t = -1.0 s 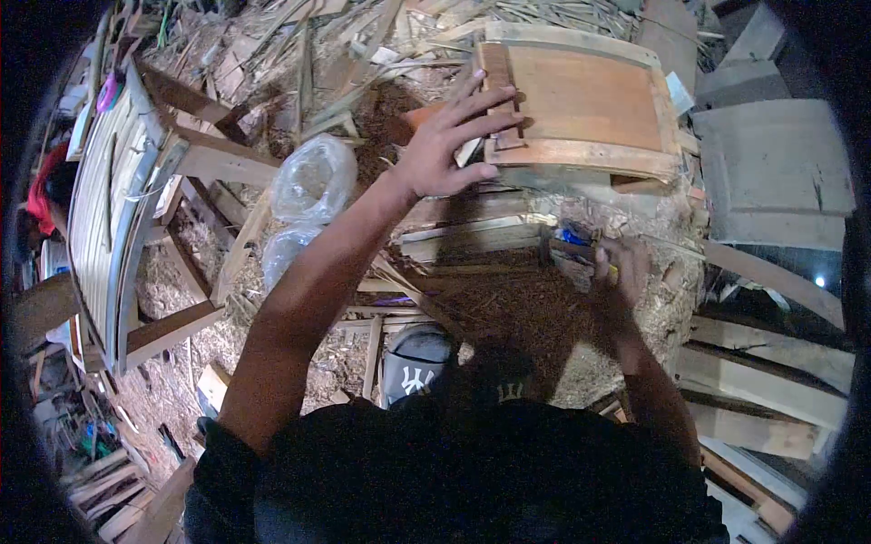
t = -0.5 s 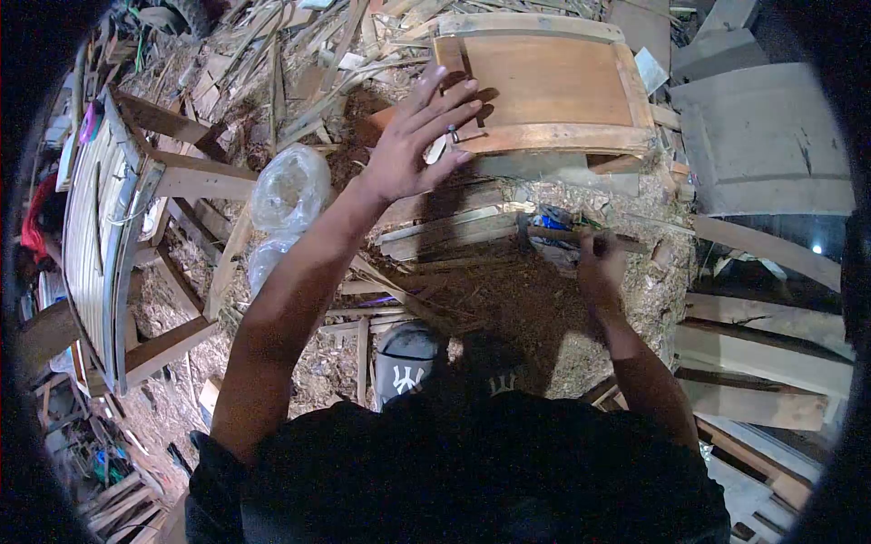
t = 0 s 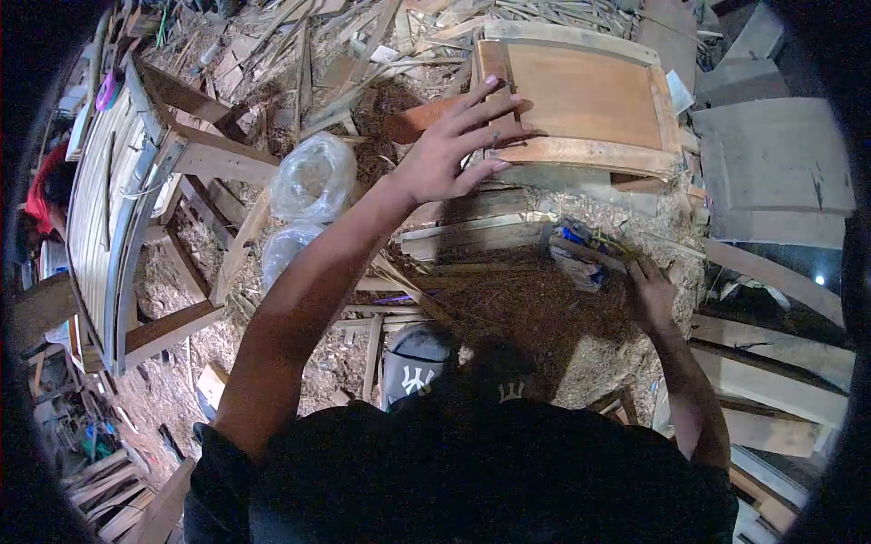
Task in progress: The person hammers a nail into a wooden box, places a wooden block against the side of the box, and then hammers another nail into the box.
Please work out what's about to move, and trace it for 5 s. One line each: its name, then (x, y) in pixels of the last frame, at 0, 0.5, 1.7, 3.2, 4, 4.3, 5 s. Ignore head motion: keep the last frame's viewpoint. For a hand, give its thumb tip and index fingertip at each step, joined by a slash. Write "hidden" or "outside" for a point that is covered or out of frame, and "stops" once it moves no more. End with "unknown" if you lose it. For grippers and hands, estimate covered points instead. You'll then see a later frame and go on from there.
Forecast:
hammer with wooden handle: (593, 256) (584, 151) (606, 108) (582, 150) (591, 141) (559, 174) (669, 112)
right hand: (634, 281)/(631, 254) (662, 253)/(644, 187) (681, 232)/(679, 164) (650, 253)/(632, 189) (651, 249)/(640, 193) (657, 249)/(633, 194) (668, 247)/(653, 185)

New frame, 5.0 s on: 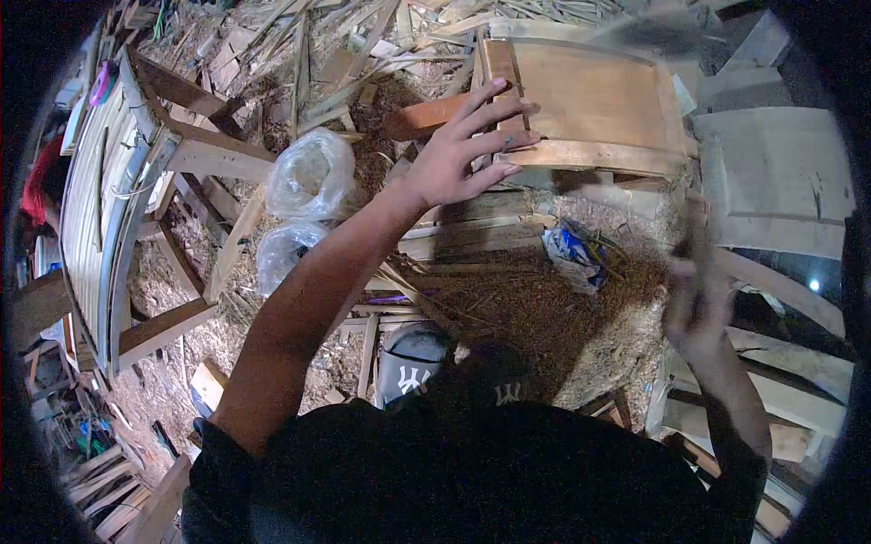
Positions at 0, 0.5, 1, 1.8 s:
hammer with wooden handle: (678, 122) (582, 174) (617, 122) (635, 111)
right hand: (670, 256)/(658, 195) (659, 264)/(640, 210) (671, 254)/(667, 198) (665, 259)/(673, 198)

